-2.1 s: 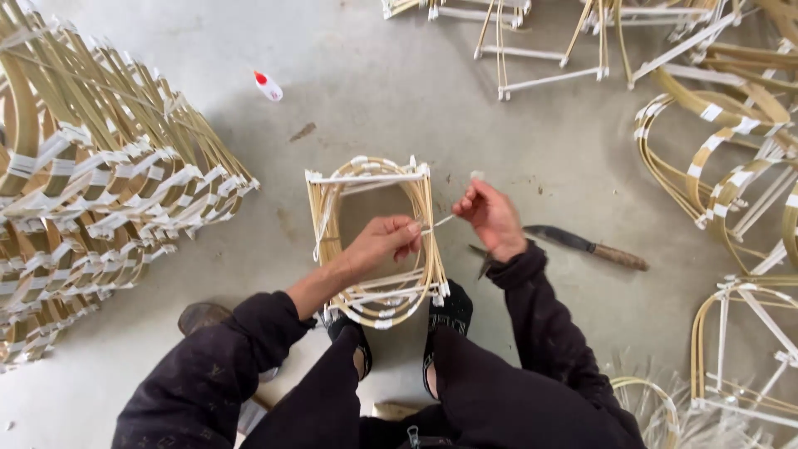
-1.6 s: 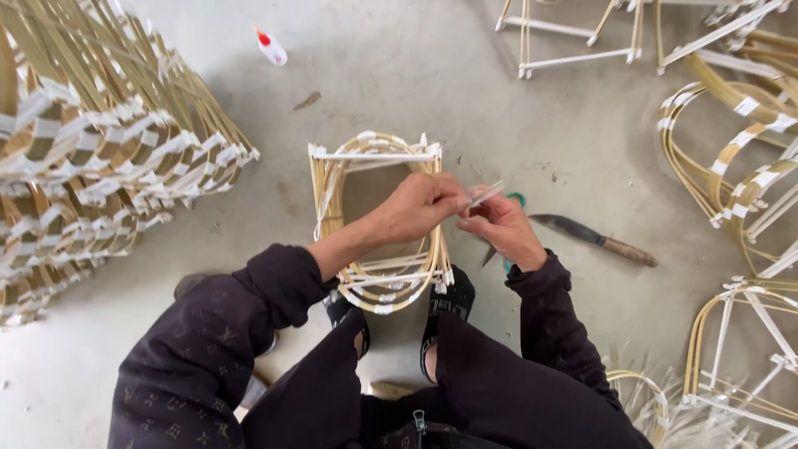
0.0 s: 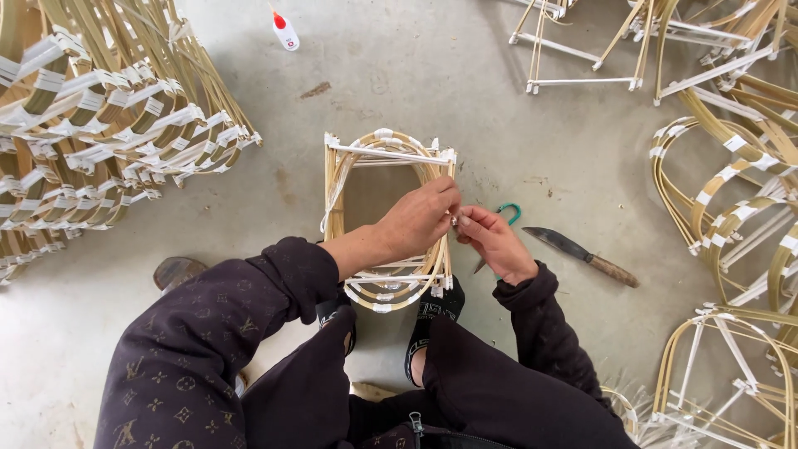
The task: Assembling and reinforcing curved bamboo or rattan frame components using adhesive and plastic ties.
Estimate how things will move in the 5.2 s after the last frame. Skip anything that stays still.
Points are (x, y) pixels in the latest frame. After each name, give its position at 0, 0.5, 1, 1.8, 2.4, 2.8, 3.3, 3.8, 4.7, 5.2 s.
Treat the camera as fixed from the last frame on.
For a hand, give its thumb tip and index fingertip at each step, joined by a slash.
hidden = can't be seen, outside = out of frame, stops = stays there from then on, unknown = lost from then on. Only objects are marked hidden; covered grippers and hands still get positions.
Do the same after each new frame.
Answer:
tied bundle of bamboo arch frames: (388, 218) (392, 214) (397, 209) (419, 187) (407, 159) (398, 107) outside outside hidden hidden
short white plastic tie: (454, 221) (460, 207) (465, 188) hidden hidden hidden hidden hidden hidden hidden
left hand: (448, 220)/(448, 216) (452, 225)/(446, 219) (396, 152)/(407, 103) (355, 201)/(352, 163) (361, 114)/(340, 38) (360, 150)/(322, 116) (111, 30)/(157, 24) outside (320, 240)/(344, 219) (357, 275)/(380, 261)
right hand: (465, 221)/(455, 219) (467, 215)/(461, 209) (493, 186)/(484, 176) (501, 127)/(468, 136) (507, 177)/(470, 176) (453, 237)/(442, 232) (449, 240)/(442, 238) (453, 245)/(446, 241) (546, 352)/(547, 341) (594, 413)/(596, 413)

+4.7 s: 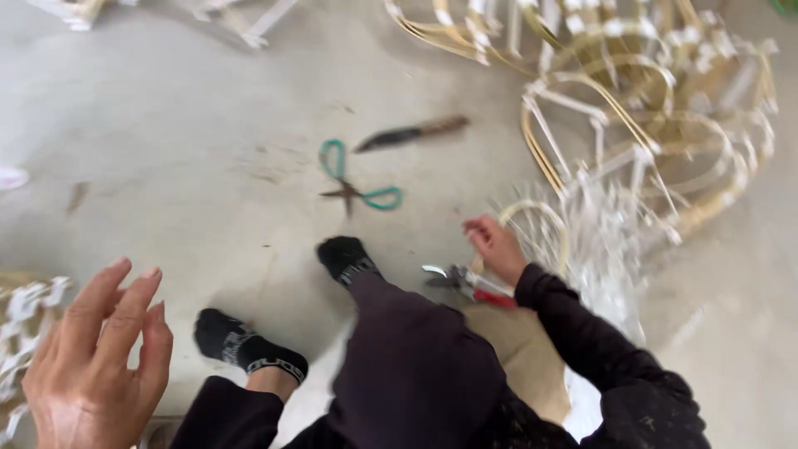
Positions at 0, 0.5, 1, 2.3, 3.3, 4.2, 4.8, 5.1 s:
long white plastic tie: hidden hidden hidden (243, 159) (267, 205) (249, 191) stops
bamboo arch frame: (524, 247) (524, 247) (524, 247) (520, 248) (283, 225) (283, 203) (285, 204) (275, 195)
bamboo arch frame: hidden hidden hidden hidden hidden outside (265, 177) (259, 197)
left hand: (150, 309)/(148, 278) (237, 305)/(244, 280) (226, 301)/(228, 273) (201, 198)/(218, 203) (208, 212)/(241, 230) (255, 235)/(224, 210) (261, 238)/(240, 210) (232, 219)/(219, 198)
right hand: (471, 231)/(466, 223) (542, 242)/(545, 240) (526, 238)/(528, 237) (568, 259)/(569, 271) (264, 171)/(268, 213) outside (301, 250)/(301, 234) (291, 236)/(260, 215)

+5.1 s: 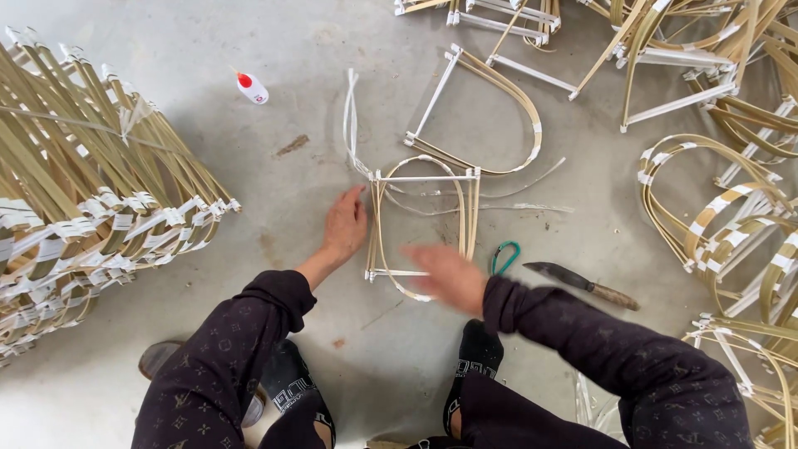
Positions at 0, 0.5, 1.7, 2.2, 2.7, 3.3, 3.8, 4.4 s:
long white plastic tie: (387, 191) (372, 183) (352, 166) stops
bamboo arch frame: (476, 112) (478, 101) (423, 217) (411, 221) stops
bamboo arch frame: (698, 200) (698, 200) (698, 200) (673, 159) (705, 93) (416, 100) (415, 129) (430, 186)
bamboo arch frame: hidden hidden hidden (680, 149) (721, 81) (403, 86) (404, 117) (287, 81)
left hand: (363, 211)/(365, 187) (336, 187)/(344, 171) (375, 224)/(371, 205) (381, 201)/(370, 179) (517, 191)/(525, 111) (494, 230)/(490, 193) (452, 211)/(435, 217) (266, 138)/(242, 100)
right hand: (419, 276)/(410, 243) (494, 165)/(495, 161) (611, 223)/(644, 205) (660, 165)/(676, 152) outside (503, 185)/(496, 151) (475, 204)/(464, 195) (489, 217)/(484, 208)

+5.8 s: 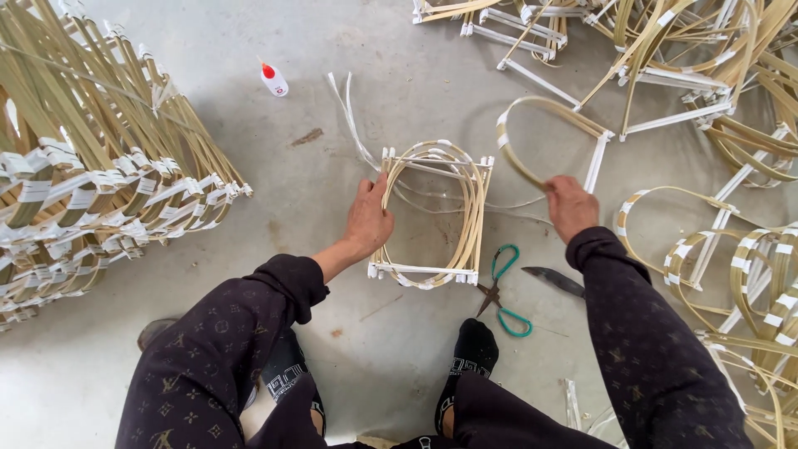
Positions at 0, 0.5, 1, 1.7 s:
bamboo arch frame: (551, 143) (435, 217) (432, 218) (439, 217)
bamboo arch frame: (671, 231) (671, 231) (653, 247) (451, 213)
left hand: (381, 213)/(384, 172) (373, 175)/(382, 178) (390, 196)/(387, 170) (378, 176)/(388, 178)
right hand: (544, 196)/(545, 188) (504, 221)/(495, 204) (616, 265)/(627, 253) (529, 166)/(519, 177)

